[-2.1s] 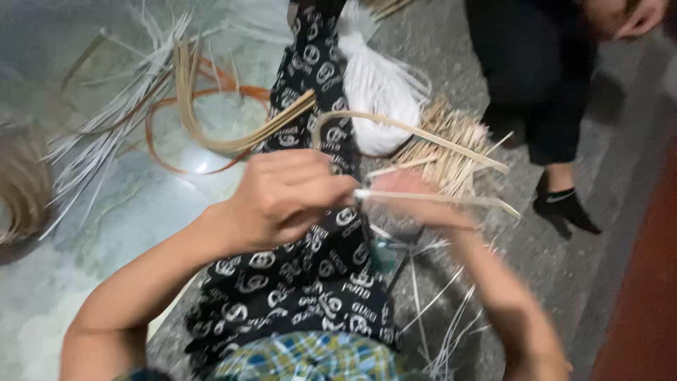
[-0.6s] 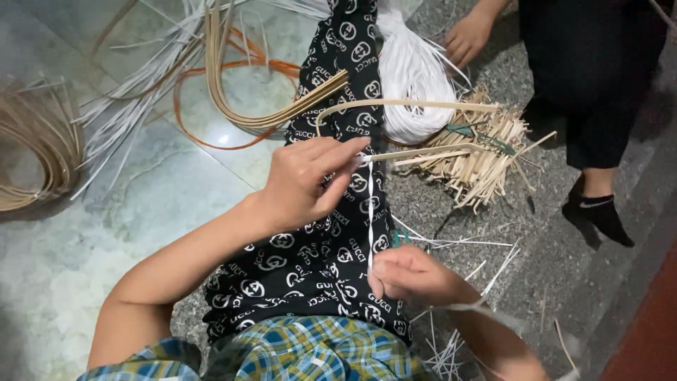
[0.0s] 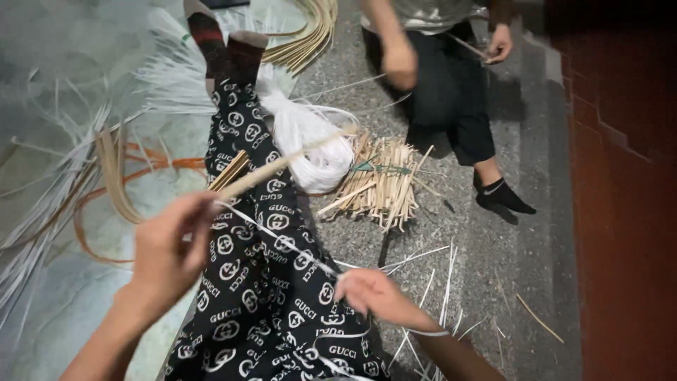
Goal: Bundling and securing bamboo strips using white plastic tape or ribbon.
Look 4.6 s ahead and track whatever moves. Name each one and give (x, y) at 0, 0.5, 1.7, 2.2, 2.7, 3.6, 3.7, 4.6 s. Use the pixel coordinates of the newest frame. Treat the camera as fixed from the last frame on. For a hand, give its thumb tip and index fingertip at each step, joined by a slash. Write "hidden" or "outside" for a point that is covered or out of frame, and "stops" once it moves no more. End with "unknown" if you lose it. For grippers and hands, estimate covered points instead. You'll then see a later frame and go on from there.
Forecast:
bent bamboo strip frame with crosspiece: (243, 185) (187, 137) (268, 188) (259, 200) (298, 213) (251, 193) (281, 210) (272, 215)
white plastic ribbon: (291, 243) (285, 230) (310, 243) (372, 200) (332, 199) (368, 170) (327, 191) (341, 184)
left hand: (215, 216)/(219, 199) (182, 181)/(179, 171) (269, 227)/(280, 200) (289, 228)/(286, 210) (305, 252)/(300, 239) (284, 237)/(290, 216) (296, 245)/(294, 229) (294, 250)/(297, 232)
right hand: (343, 287)/(339, 305) (452, 307)/(454, 306) (334, 282)/(326, 290) (412, 191)/(398, 199) (364, 148)/(358, 150) (358, 165)/(353, 177) (347, 116)/(343, 124) (366, 129)/(359, 142)

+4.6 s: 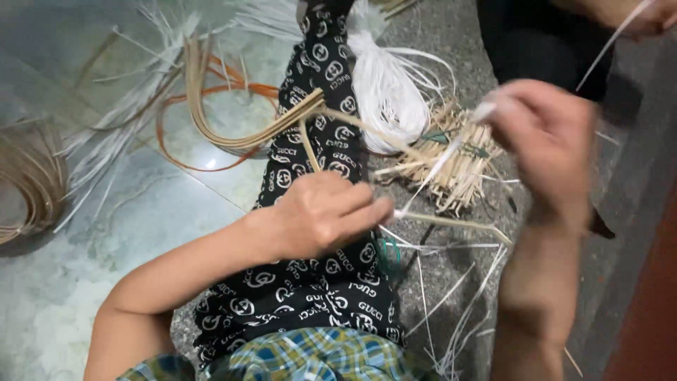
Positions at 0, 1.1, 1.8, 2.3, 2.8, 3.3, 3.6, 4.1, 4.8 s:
bent bamboo strip frame with crosspiece: (360, 169) (353, 158) (326, 168) (330, 160) (325, 165) (321, 168) (319, 165) (322, 169) (312, 175)
white plastic ribbon: (444, 159) (372, 202) (375, 139) (346, 182) (351, 170) (347, 179) (362, 166) (358, 169) (345, 193)
left hand: (370, 211)/(382, 195) (351, 192)/(355, 176) (329, 196)/(331, 184) (320, 183)/(333, 161) (319, 192)/(329, 171) (312, 195)/(322, 180) (321, 198)/(328, 181) (319, 205)/(326, 190) (306, 204)/(318, 187)
right hand: (496, 105)/(478, 119) (370, 234)/(367, 238) (420, 82)/(412, 102) (349, 194)/(341, 185) (365, 169)/(369, 170) (360, 173)/(364, 182) (387, 169)/(385, 189) (397, 146)/(398, 164) (366, 197)/(369, 197)

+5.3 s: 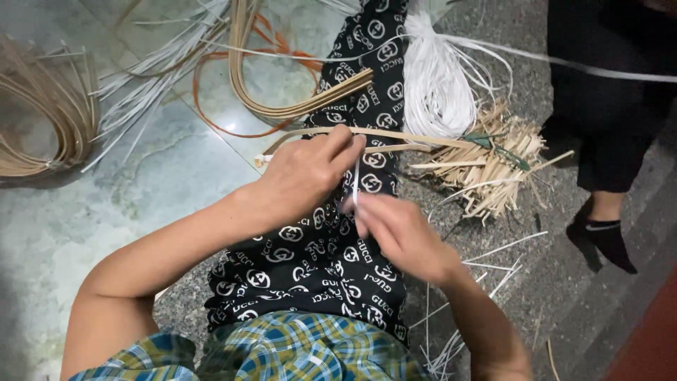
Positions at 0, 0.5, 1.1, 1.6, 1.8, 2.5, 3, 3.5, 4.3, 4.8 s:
bent bamboo strip frame with crosspiece: (349, 143) (344, 147) (350, 146) (360, 155) (358, 155) (343, 141) (333, 144) (339, 145) (334, 143) (340, 153)
white plastic ribbon: (357, 182) (357, 203) (407, 161) (418, 161) (376, 197) (408, 155) (402, 157) (381, 179) (404, 156) (405, 157)
left hand: (341, 171)/(358, 141) (334, 176)/(355, 152) (359, 187)/(370, 170) (370, 200)/(380, 184) (354, 184)/(375, 167) (349, 189)/(370, 169) (353, 194)/(368, 176) (359, 189)/(373, 166) (359, 189)/(366, 175) (372, 208)/(359, 199)
right hand: (362, 213)/(347, 205) (366, 243)/(357, 255) (447, 161)/(422, 174) (471, 119)/(453, 140) (377, 228)/(369, 234) (436, 145)/(426, 166) (462, 100)/(447, 125) (379, 197)/(371, 191) (451, 137)/(433, 156) (440, 105)/(427, 122)

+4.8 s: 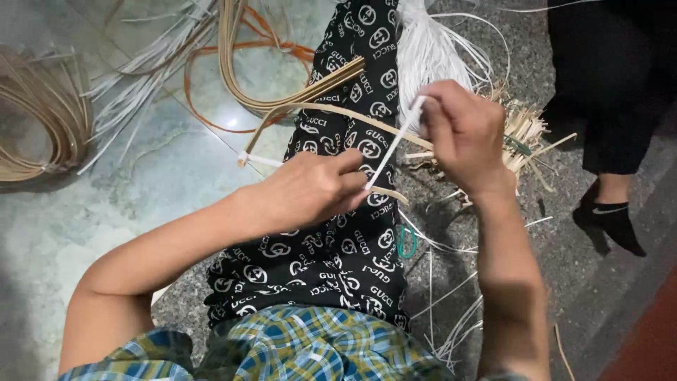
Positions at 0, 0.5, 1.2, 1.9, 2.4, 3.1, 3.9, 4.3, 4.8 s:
bent bamboo strip frame with crosspiece: (328, 143) (317, 131) (316, 144) (318, 148) (309, 144) (304, 149) stops
white plastic ribbon: (395, 144) (376, 187) (365, 172) (374, 219) (380, 218) (385, 169) (379, 197) (372, 196) (366, 197)
left hand: (363, 198)/(350, 189) (337, 174)/(354, 153) (344, 187)/(351, 171) (339, 194)/(360, 171) (341, 195)/(358, 175) (351, 204)/(357, 190) (368, 185)/(374, 191) (361, 180)/(370, 174) (351, 203)/(355, 193)
right hand: (428, 88)/(417, 107) (386, 204)/(376, 213) (375, 171)/(373, 179) (383, 236)/(380, 250) (386, 213)/(381, 222) (410, 144)/(409, 157) (397, 202)/(388, 190) (385, 226)/(372, 221) (388, 200)/(383, 210)

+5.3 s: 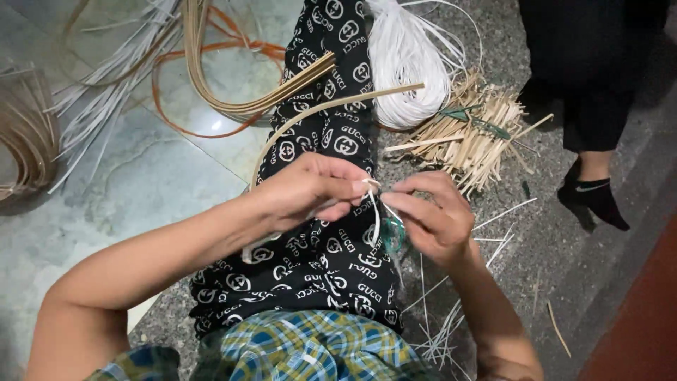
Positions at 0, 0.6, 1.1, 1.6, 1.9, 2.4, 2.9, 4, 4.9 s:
bent bamboo strip frame with crosspiece: (307, 159) (323, 187) (340, 205) (284, 262) (274, 274) (274, 280) (270, 287) (267, 288) (268, 293)
white plastic ribbon: (376, 212) (405, 240) (404, 226) (387, 263) (390, 261) (396, 246) (389, 232) (400, 236) (418, 271)
left hand: (362, 187)/(369, 190) (406, 221)/(421, 219) (400, 107)/(412, 96) (359, 195)/(372, 190) (346, 224)/(362, 215) (359, 250)/(360, 229) (367, 257)/(352, 238) (346, 252)/(365, 238) (333, 251)/(355, 236)
right hand: (392, 202)/(387, 194) (426, 211)/(422, 206) (439, 192)/(434, 187) (385, 236)/(384, 237) (372, 232)/(384, 230) (374, 237)/(377, 229) (366, 228)/(366, 228) (367, 227)/(369, 232) (369, 248)/(363, 248)

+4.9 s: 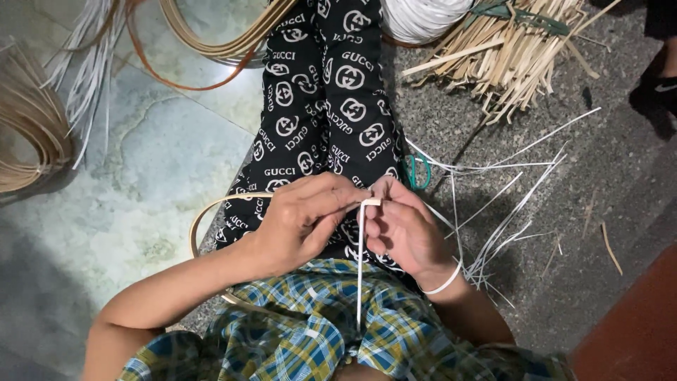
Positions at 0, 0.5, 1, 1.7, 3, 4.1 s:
bent bamboo strip frame with crosspiece: (275, 259) (278, 221) (285, 204) (283, 239) (291, 260) (287, 254)
white plastic ribbon: (444, 228) (460, 227) (451, 230) (480, 221) (401, 172) (399, 166)
left hand: (341, 211)/(364, 194) (338, 193)/(370, 176) (339, 192)/(363, 180) (333, 211)/(360, 197) (366, 214)/(387, 194) (357, 216)/(386, 193)
right hand: (387, 202)/(381, 202) (394, 174)/(381, 170) (384, 192)/(380, 181) outside (422, 155)/(409, 175) (422, 141)/(411, 170)

